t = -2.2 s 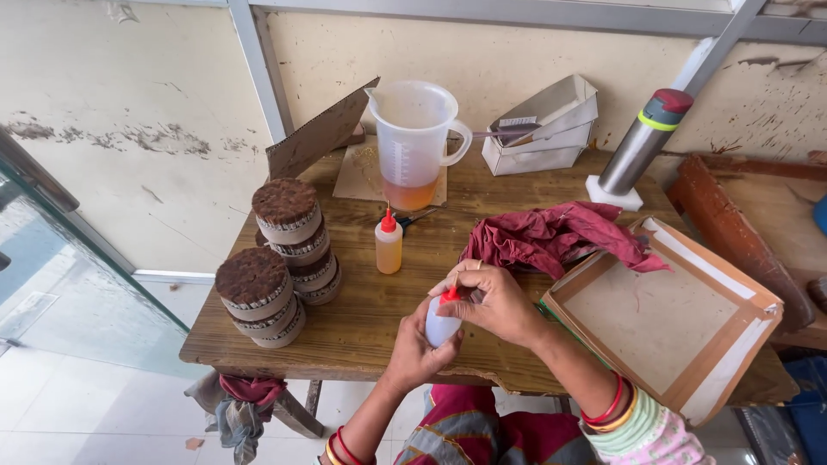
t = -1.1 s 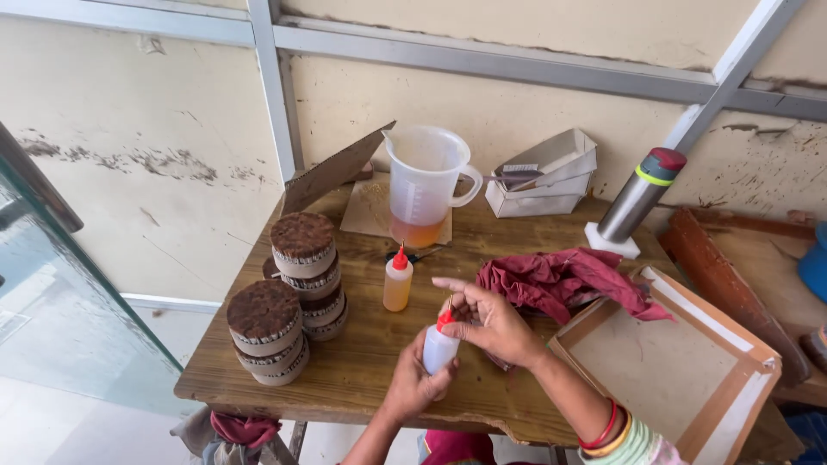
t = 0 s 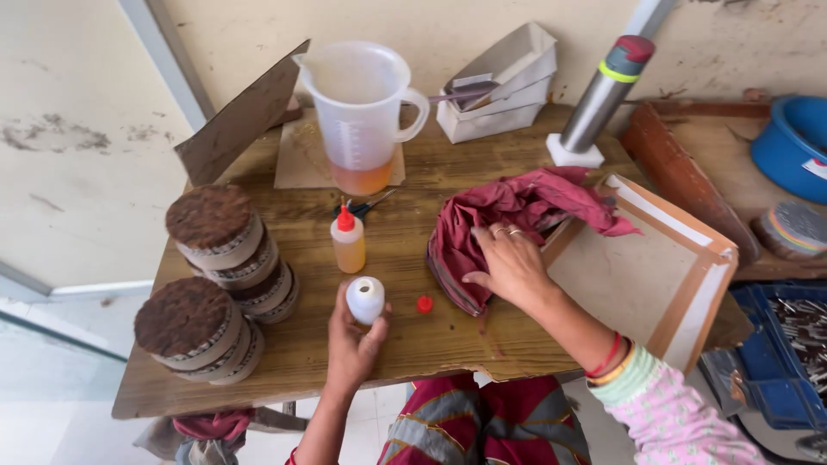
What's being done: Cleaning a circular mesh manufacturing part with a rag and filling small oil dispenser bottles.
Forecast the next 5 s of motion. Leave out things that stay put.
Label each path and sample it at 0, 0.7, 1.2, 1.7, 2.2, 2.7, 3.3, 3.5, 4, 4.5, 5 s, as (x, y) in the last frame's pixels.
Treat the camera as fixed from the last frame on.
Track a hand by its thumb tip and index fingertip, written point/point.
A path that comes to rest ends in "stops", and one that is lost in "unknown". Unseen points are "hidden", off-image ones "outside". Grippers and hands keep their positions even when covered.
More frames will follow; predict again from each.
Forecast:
white plastic dispenser bottle: (366, 302) (495, 251) (499, 238) (495, 247) (492, 256) (477, 227) (471, 232) (469, 233) (464, 237) (457, 248) (466, 248)
dark red rag: (510, 217) (555, 213) (556, 220) (548, 229) (533, 246) (525, 267) (500, 278) (498, 280) (524, 252) (520, 278) (516, 270)
left hand: (387, 316)/(373, 282) (500, 266)/(495, 223) (512, 257)/(494, 219) (504, 255)/(487, 226) (504, 279)/(490, 227) (482, 239)/(475, 199) (485, 237)/(478, 209) (478, 244)/(474, 223) (492, 251)/(482, 222) (488, 260)/(486, 247) (485, 264)/(479, 226)
right hand: (467, 266)/(473, 237) (522, 227)/(504, 216) (520, 224)/(519, 213) (502, 215)/(509, 214) (533, 235)/(528, 231) (508, 215)/(495, 230) (498, 231)/(506, 207) (497, 227)/(507, 219) (551, 192)/(546, 183) (494, 240)/(495, 228) (519, 207)/(520, 183)

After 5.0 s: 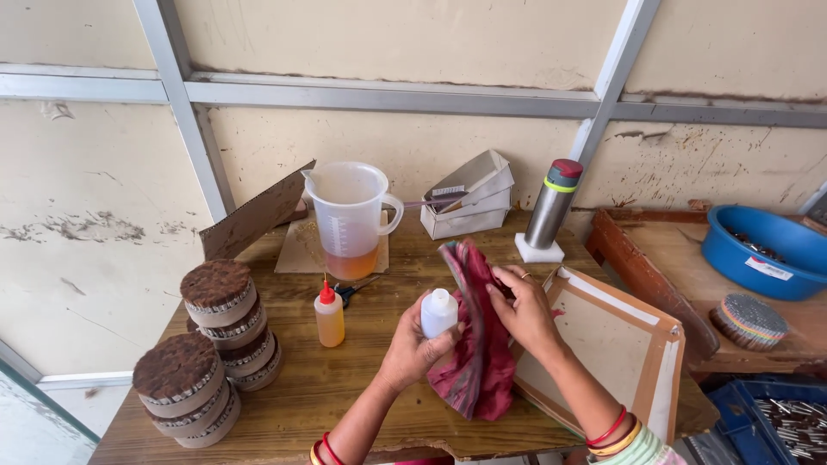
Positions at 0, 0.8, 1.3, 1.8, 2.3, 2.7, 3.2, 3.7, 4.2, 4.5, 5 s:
white plastic dispenser bottle: (439, 319) (443, 317) (441, 324) (462, 314) (462, 317) (458, 323) (467, 313) (464, 317) (460, 329) (463, 342) (459, 333)
left hand: (455, 333)/(451, 300) (459, 330)/(447, 310) (447, 335)/(453, 307) (458, 329)/(441, 300) (459, 332)/(459, 309) (454, 337)/(446, 322) (450, 318)/(446, 310) (446, 329)/(448, 327) (446, 321)/(440, 310) (445, 339)/(453, 314) (422, 298)/(427, 314)
right hand: (488, 286)/(488, 266) (447, 338)/(449, 329) (461, 347)/(456, 292) (447, 337)/(473, 286) (452, 344)/(477, 292) (449, 348)/(471, 296) (469, 338)/(481, 292) (475, 338)/(477, 296) (459, 351)/(470, 296) (442, 364)/(460, 316) (457, 357)/(470, 308)

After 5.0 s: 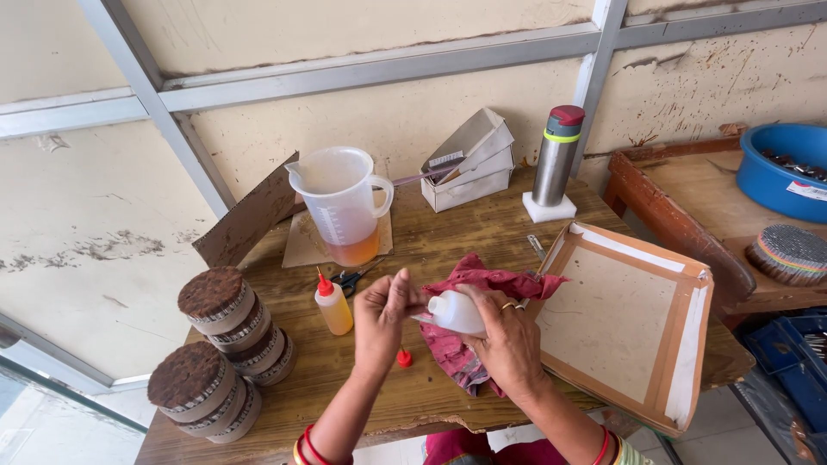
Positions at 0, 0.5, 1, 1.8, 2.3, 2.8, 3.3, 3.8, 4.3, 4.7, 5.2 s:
white plastic dispenser bottle: (457, 313) (464, 307) (476, 313) (476, 318) (500, 301) (548, 309) (540, 345) (541, 351) (521, 350) (514, 360) (505, 366)
dark red rag: (473, 316) (473, 316) (473, 316) (473, 316) (473, 316) (499, 276) (464, 272) (467, 259) stops
green-handled scissors: hidden hidden hidden hidden hidden (465, 335) (465, 335) (468, 353) (445, 320) (480, 361) (503, 347)
left hand: (412, 283)/(421, 297) (411, 288)/(413, 309) (423, 308)/(422, 304) (448, 321)/(447, 313) (413, 295)/(418, 291) (466, 249)/(469, 242) (440, 329)/(464, 322) (453, 333)/(460, 326) (462, 337)/(470, 335) (479, 364)/(489, 351) (479, 358)/(487, 344)
right hand: (459, 337)/(463, 286) (447, 333)/(459, 288) (455, 330)/(468, 290) (485, 324)/(477, 287) (481, 321)/(494, 277) (510, 329)/(530, 286) (514, 370)/(531, 323) (523, 362)/(540, 317) (503, 365)/(517, 320) (504, 385)/(501, 328) (494, 382)/(494, 334)

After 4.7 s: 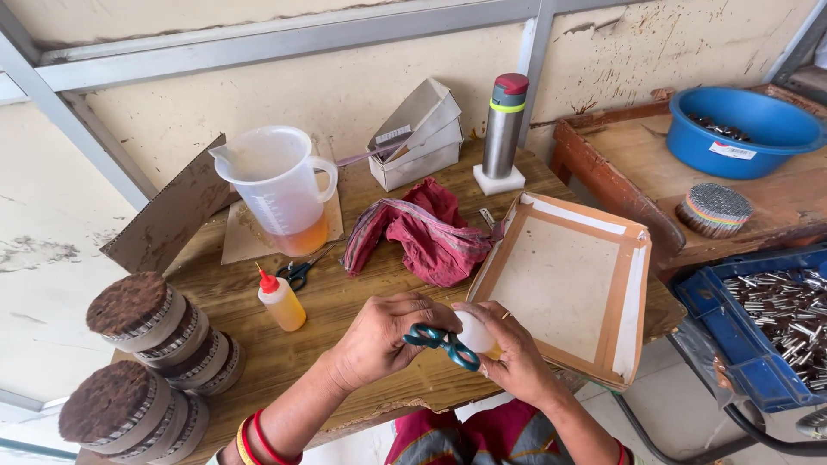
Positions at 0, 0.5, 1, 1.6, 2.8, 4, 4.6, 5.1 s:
white plastic dispenser bottle: (476, 333) (467, 340) (458, 336) (482, 323) (487, 313) (469, 339) (471, 340) (462, 345)
green-handled scissors: (439, 344) (464, 326) (406, 278) (409, 287) (410, 295) (403, 293) (390, 294) (429, 357)
left hand: (440, 342)/(449, 329) (440, 336)/(447, 321) (417, 290)/(417, 304) (430, 310)/(430, 309) (419, 315)/(411, 320) (425, 317)/(427, 307) (415, 314)/(415, 306) (433, 360)/(446, 339)
right hand: (466, 359)/(461, 302) (457, 356)/(455, 309) (460, 356)/(447, 311) (478, 335)/(479, 300) (475, 337)/(482, 283) (444, 355)/(450, 320) (448, 352)/(453, 323) (438, 367)/(438, 328)

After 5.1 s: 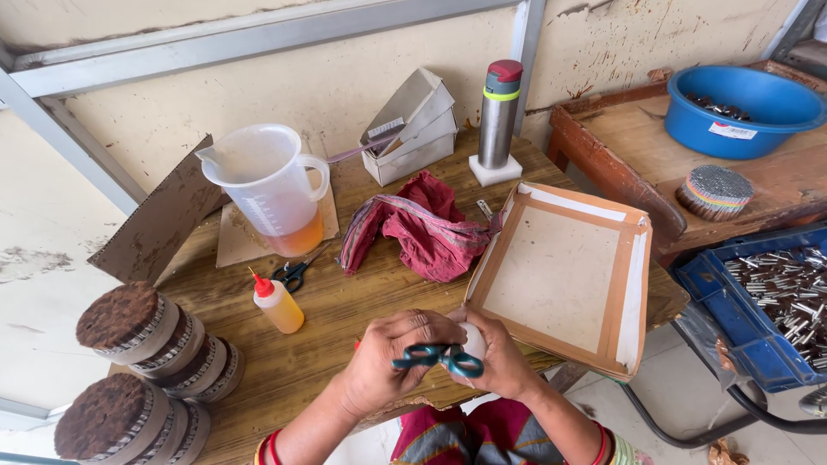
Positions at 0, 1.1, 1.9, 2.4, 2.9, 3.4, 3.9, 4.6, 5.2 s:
white plastic dispenser bottle: (469, 342) (465, 357) (473, 339) (486, 316) (327, 315) (310, 340) (316, 346) (310, 340) (318, 338)
green-handled scissors: (437, 357) (446, 424) (371, 305) (439, 314) (418, 325) stops
plastic measuring jug: (270, 189) (270, 189) (270, 189) (270, 189) (270, 189) (279, 190) (301, 187) (337, 159) (346, 237)
left hand: (440, 360)/(453, 338) (438, 401)/(462, 390) (391, 316)/(398, 327) (446, 336)/(437, 311) (353, 342)/(332, 299) (328, 353)/(308, 330) (334, 356)/(312, 328) (331, 349)/(308, 325) (339, 352)/(317, 326)
right hand: (445, 365)/(444, 325) (449, 390)/(441, 351) (447, 345)/(458, 325) (462, 333)/(475, 297) (356, 213)/(345, 206) (312, 135)/(321, 145) (343, 112)/(342, 142) (365, 55)/(381, 97) (331, 140)/(360, 169)

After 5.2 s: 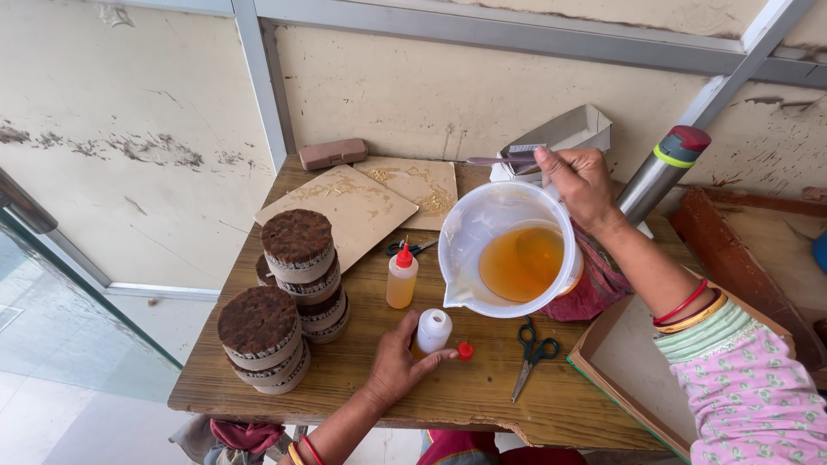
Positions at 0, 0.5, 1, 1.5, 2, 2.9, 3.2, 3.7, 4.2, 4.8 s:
right hand: (541, 152)/(550, 189) (525, 162)/(545, 197) (517, 165)/(532, 195) (514, 166)/(531, 194) (511, 166)/(527, 192) (512, 167)/(523, 186) (512, 166)/(522, 183) stops

